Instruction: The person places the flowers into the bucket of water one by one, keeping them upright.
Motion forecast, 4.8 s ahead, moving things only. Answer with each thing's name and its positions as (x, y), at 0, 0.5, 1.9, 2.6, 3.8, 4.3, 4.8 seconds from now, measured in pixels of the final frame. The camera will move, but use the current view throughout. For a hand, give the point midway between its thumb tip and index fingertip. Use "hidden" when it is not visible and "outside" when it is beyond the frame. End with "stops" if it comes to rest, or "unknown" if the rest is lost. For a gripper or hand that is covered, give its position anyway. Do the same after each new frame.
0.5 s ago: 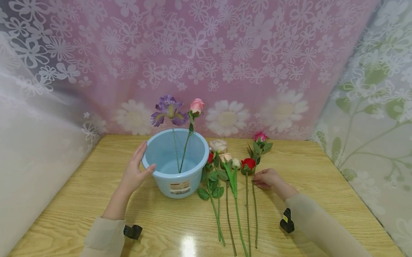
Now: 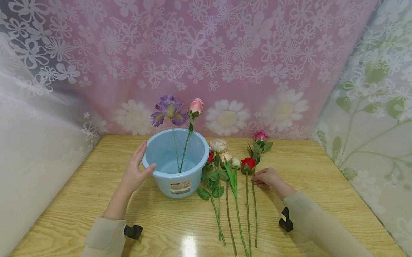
magenta rose with leafy stem: (253, 178) (255, 178) (262, 175) (266, 167) (256, 136) (252, 121) (250, 108)
right hand: (256, 177) (258, 175) (266, 169) (269, 159) (259, 133) (256, 119) (253, 104)

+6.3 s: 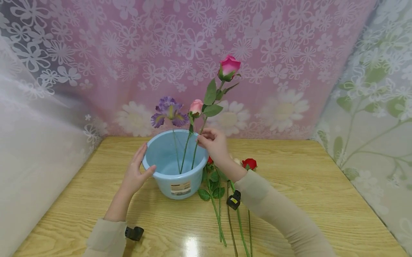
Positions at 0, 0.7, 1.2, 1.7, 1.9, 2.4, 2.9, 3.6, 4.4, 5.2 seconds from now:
magenta rose with leafy stem: (203, 127) (189, 127) (183, 128) (181, 130) stops
right hand: (203, 134) (191, 134) (186, 132) (185, 134) (187, 137) (202, 140) (226, 143) (244, 154) (251, 175) (258, 188)

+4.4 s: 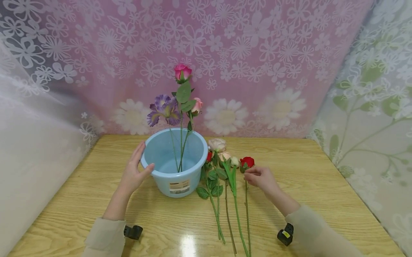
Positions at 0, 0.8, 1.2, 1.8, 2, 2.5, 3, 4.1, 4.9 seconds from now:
red rose with bare stem: (247, 200) (247, 200) (247, 200) (247, 200) (248, 201) (250, 200) (254, 198) (256, 165) (239, 144)
right hand: (250, 173) (256, 186) (253, 189) (250, 192) (250, 192) (252, 192) (255, 188) (257, 153) (241, 136)

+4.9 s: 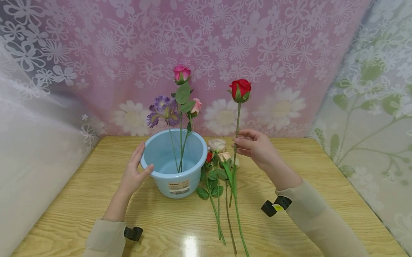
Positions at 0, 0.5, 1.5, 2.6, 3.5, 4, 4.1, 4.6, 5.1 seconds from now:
red rose with bare stem: (236, 143) (224, 123) (194, 117) (174, 143) (161, 146) stops
right hand: (240, 136) (229, 118) (198, 113) (177, 143) (177, 144) (184, 143) (188, 143) (208, 148) (223, 156)

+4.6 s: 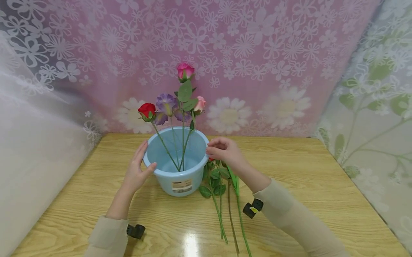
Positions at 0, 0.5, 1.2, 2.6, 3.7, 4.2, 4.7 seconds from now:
white tulip: (238, 197) (238, 197) (238, 197) (238, 197) (236, 200) (243, 200) (254, 200)
right hand: (212, 147) (227, 155) (240, 171) (244, 195) (237, 204) (246, 205) (259, 206)

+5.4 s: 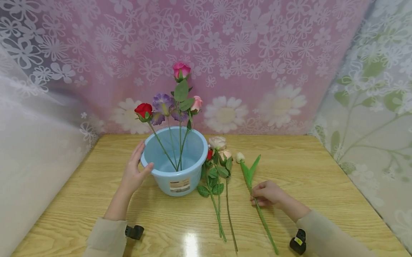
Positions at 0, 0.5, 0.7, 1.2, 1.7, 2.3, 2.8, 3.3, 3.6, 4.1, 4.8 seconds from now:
white tulip: (252, 192) (253, 186) (253, 181) (253, 163) (248, 144) (236, 126) (220, 114) (207, 110) (205, 113) (202, 125) (201, 133)
right hand: (255, 192) (257, 185) (255, 180) (255, 165) (250, 151) (237, 132) (222, 119) (208, 114) (205, 116) (203, 131) (204, 138)

